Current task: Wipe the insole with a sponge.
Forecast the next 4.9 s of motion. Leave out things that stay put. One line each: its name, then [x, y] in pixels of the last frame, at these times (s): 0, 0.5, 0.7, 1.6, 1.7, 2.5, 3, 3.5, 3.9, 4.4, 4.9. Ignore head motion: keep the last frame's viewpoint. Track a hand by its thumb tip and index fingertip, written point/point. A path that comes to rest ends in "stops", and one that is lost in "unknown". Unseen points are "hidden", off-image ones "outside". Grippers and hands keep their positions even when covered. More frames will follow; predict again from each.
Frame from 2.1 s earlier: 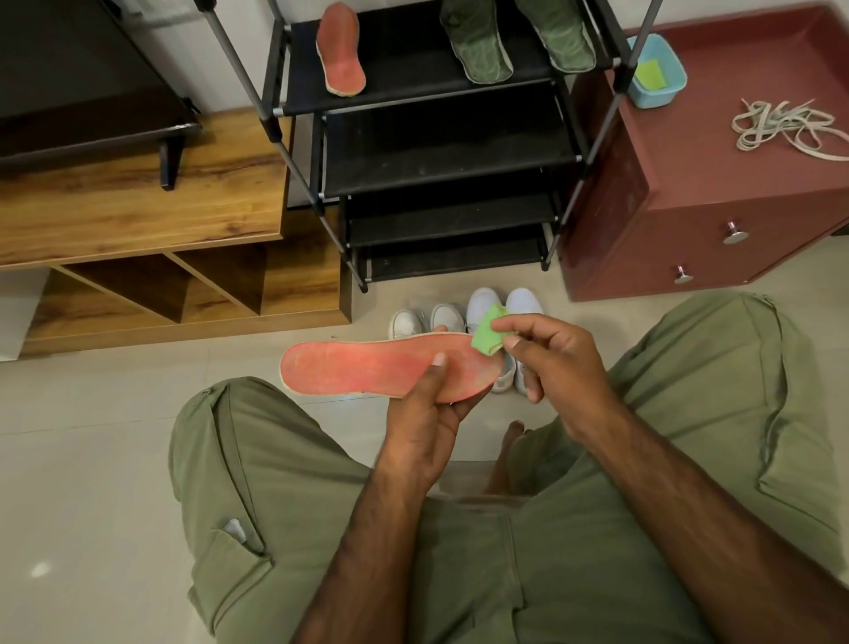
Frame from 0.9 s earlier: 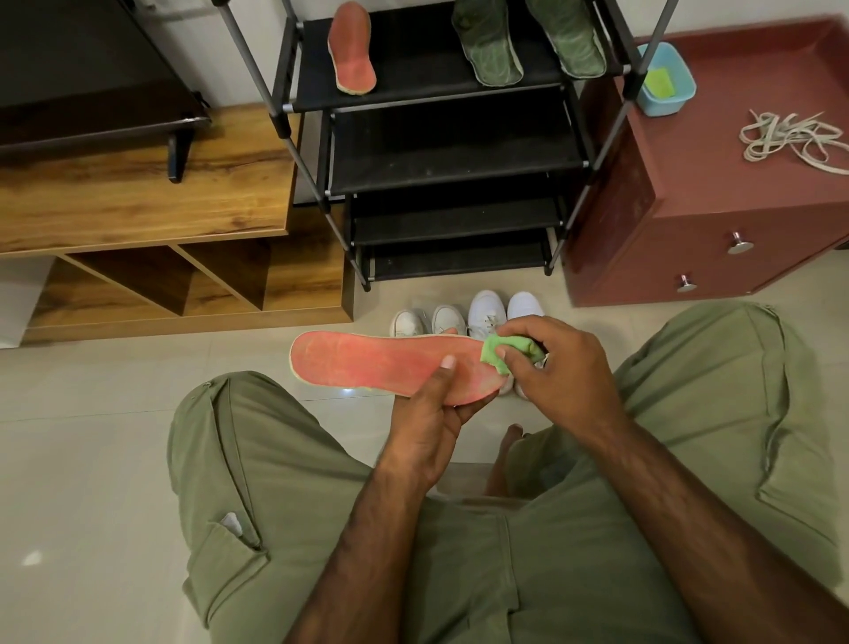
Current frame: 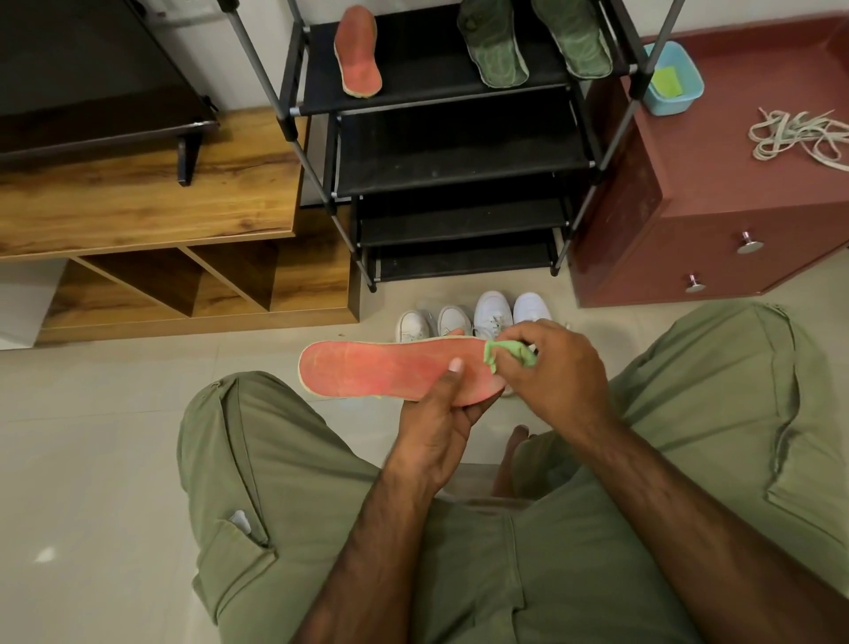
orange insole: [403, 370] [402, 372] [400, 374] [398, 372] [398, 372] [392, 375] [391, 373] [399, 371] [403, 370] [469, 358] [473, 363]
light green sponge: [508, 353] [493, 368] [492, 370] [493, 380] [494, 374] [492, 382] [505, 366] [511, 353] [507, 356] [565, 327] [526, 328]
left hand: [459, 363]/[461, 352] [458, 365]/[463, 356] [457, 368]/[461, 360] [449, 360]/[452, 353] [451, 360]/[453, 352] [445, 360]/[452, 354] [443, 358]/[445, 349] [455, 362]/[455, 351] [457, 364]/[462, 356] [360, 341]/[432, 336] [426, 367]/[462, 345]
right hand: [496, 349]/[496, 338] [480, 363]/[481, 353] [478, 366]/[480, 354] [479, 380]/[478, 369] [483, 372]/[482, 361] [479, 384]/[480, 374] [493, 367]/[493, 357] [498, 354]/[497, 342] [488, 362]/[486, 351] [548, 332]/[547, 315] [516, 329]/[513, 317]

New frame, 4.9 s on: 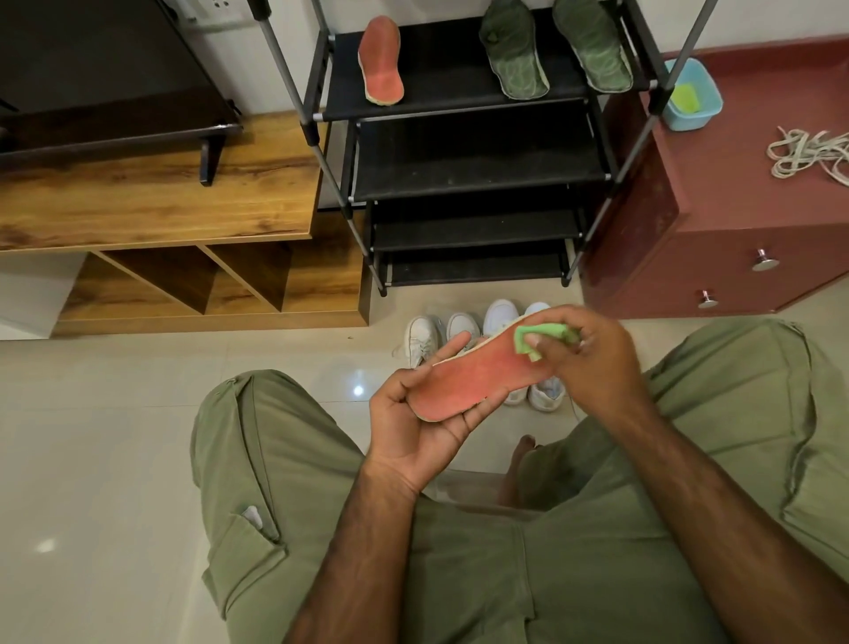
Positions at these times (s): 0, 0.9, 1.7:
orange insole: [487, 369] [493, 345] [481, 347]
light green sponge: [541, 337] [471, 359] [464, 391]
left hand: [441, 372]/[476, 351] [421, 352]/[466, 342] [419, 355]/[454, 343]
right hand: [531, 338]/[529, 325] [455, 360]/[453, 347] [449, 396]/[447, 381]

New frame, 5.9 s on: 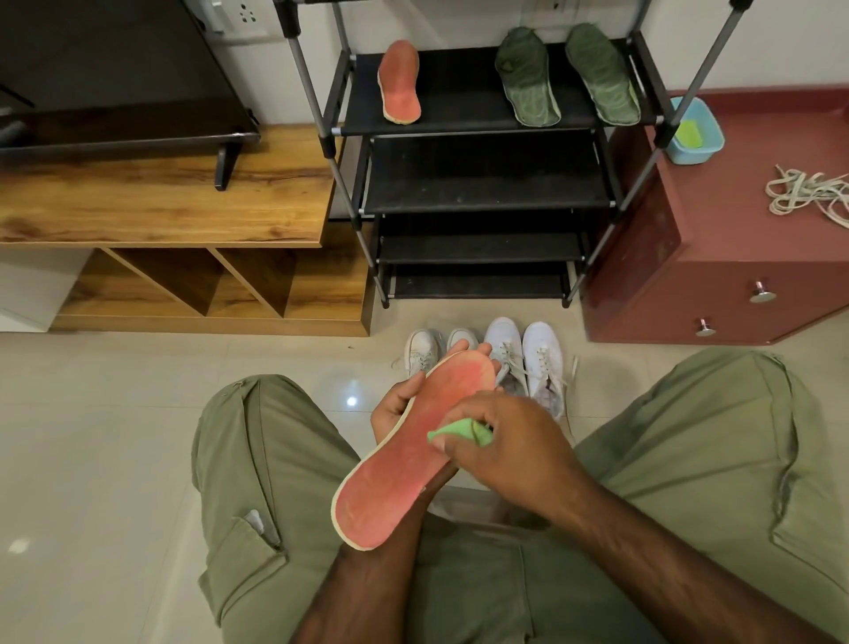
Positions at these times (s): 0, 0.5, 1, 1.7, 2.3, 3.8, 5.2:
orange insole: hidden hidden [431, 448] [457, 390] [456, 382] [463, 85] [461, 79]
light green sponge: [460, 432] [442, 422] [470, 433] [461, 410] [495, 404] [482, 91] [560, 210]
dark green insole: [527, 78] [527, 78] [527, 78] [527, 78] [527, 78] [527, 78] [524, 165]
right hand: [432, 435]/[437, 423] [419, 420]/[413, 410] [443, 443]/[443, 434] [456, 407]/[442, 409] [470, 410]/[472, 406] [472, 107]/[476, 90] [543, 224]/[545, 210]

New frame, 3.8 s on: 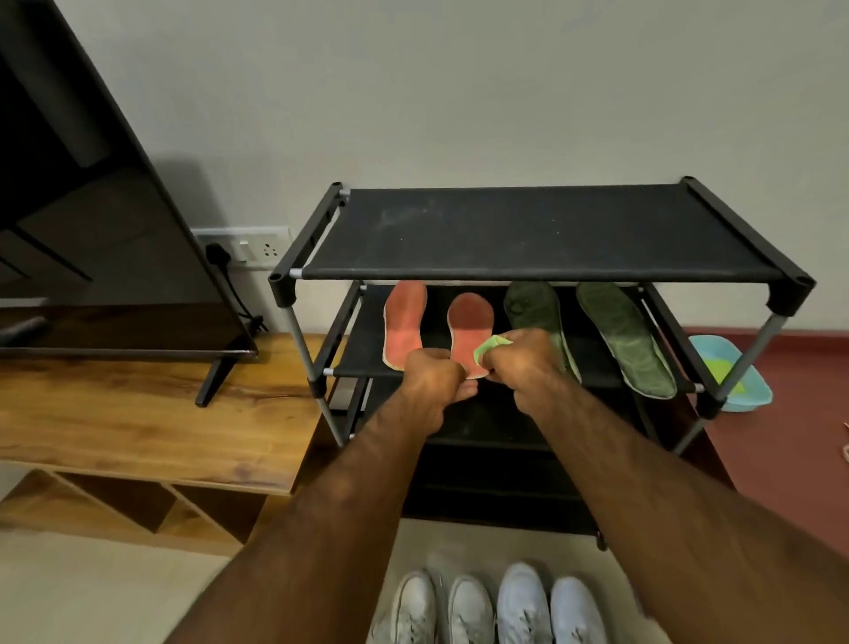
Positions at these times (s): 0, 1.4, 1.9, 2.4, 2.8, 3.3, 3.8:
light green sponge: [491, 348] [600, 546] outside outside outside outside outside
dark green insole: [536, 319] [543, 438] [540, 534] outside outside outside outside
left hand: [466, 375]/[458, 361] [557, 506]/[558, 498] unknown
right hand: [480, 362]/[484, 346] [576, 559]/[578, 545] unknown

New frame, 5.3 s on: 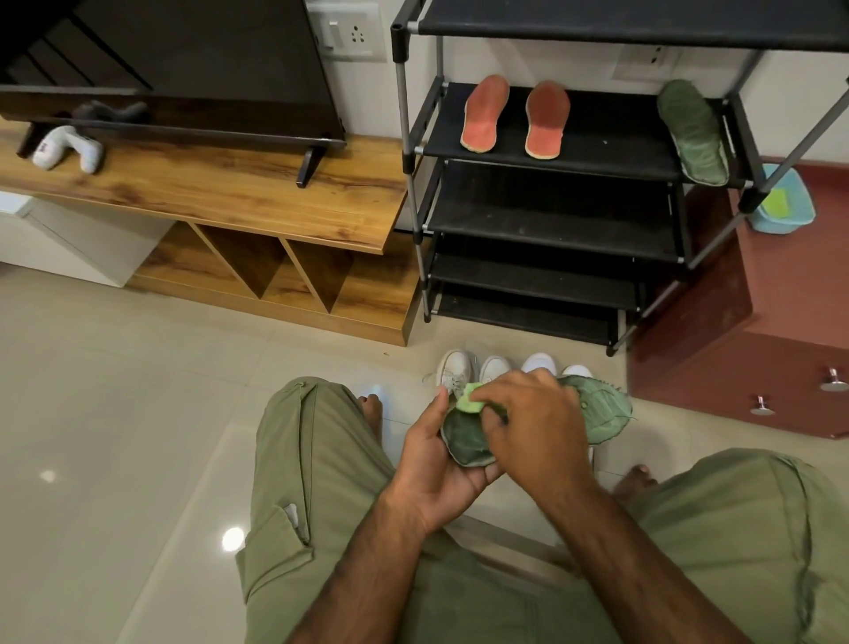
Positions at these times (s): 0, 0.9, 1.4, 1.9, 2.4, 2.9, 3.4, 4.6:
light green sponge: [471, 398] [474, 405] [458, 422] [478, 403] [458, 422] [458, 439] [458, 438] [486, 375]
dark green insole: [537, 416] [545, 420] [542, 410] [543, 417] [543, 411] [541, 414] [544, 417] [530, 389]
left hand: [450, 393]/[497, 407] [457, 395]/[502, 410] [457, 397]/[502, 411] [461, 397]/[503, 409] [452, 395]/[505, 412] [449, 394]/[508, 415] [453, 395]/[506, 413] [452, 387]/[489, 391]
right hand: [484, 409]/[469, 394] [489, 412]/[474, 398] [475, 431]/[450, 421] [502, 416]/[480, 401] [477, 426]/[452, 420] [473, 449]/[452, 443] [470, 439]/[446, 437] [487, 393]/[481, 372]

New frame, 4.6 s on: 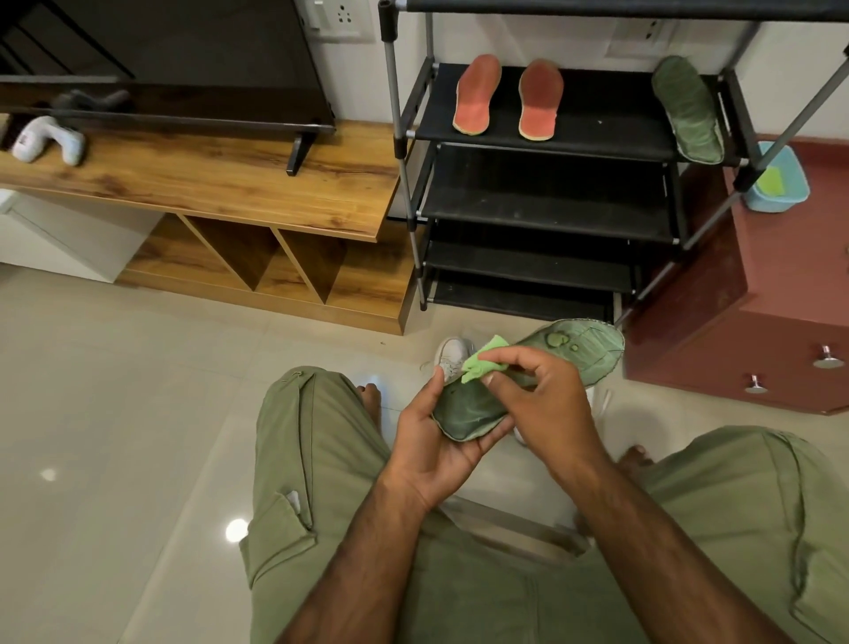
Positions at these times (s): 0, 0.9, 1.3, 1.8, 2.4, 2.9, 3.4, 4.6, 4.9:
light green sponge: [484, 360] [459, 399] [476, 386] [468, 391] [464, 402] [459, 400] [460, 404] [472, 421] [474, 421]
left hand: [450, 373]/[488, 376] [448, 381]/[488, 387] [452, 380]/[491, 383] [451, 380]/[494, 386] [453, 381]/[492, 388] [450, 378]/[490, 391] [450, 381]/[496, 393] [447, 378]/[495, 385] [446, 378]/[498, 386]
right hand: [486, 378]/[479, 358] [467, 414]/[457, 399] [485, 394]/[478, 378] [473, 408]/[466, 393] [481, 414]/[463, 409] [472, 417]/[455, 414] [483, 410]/[457, 408] [501, 456]/[474, 445] [499, 454]/[474, 444]

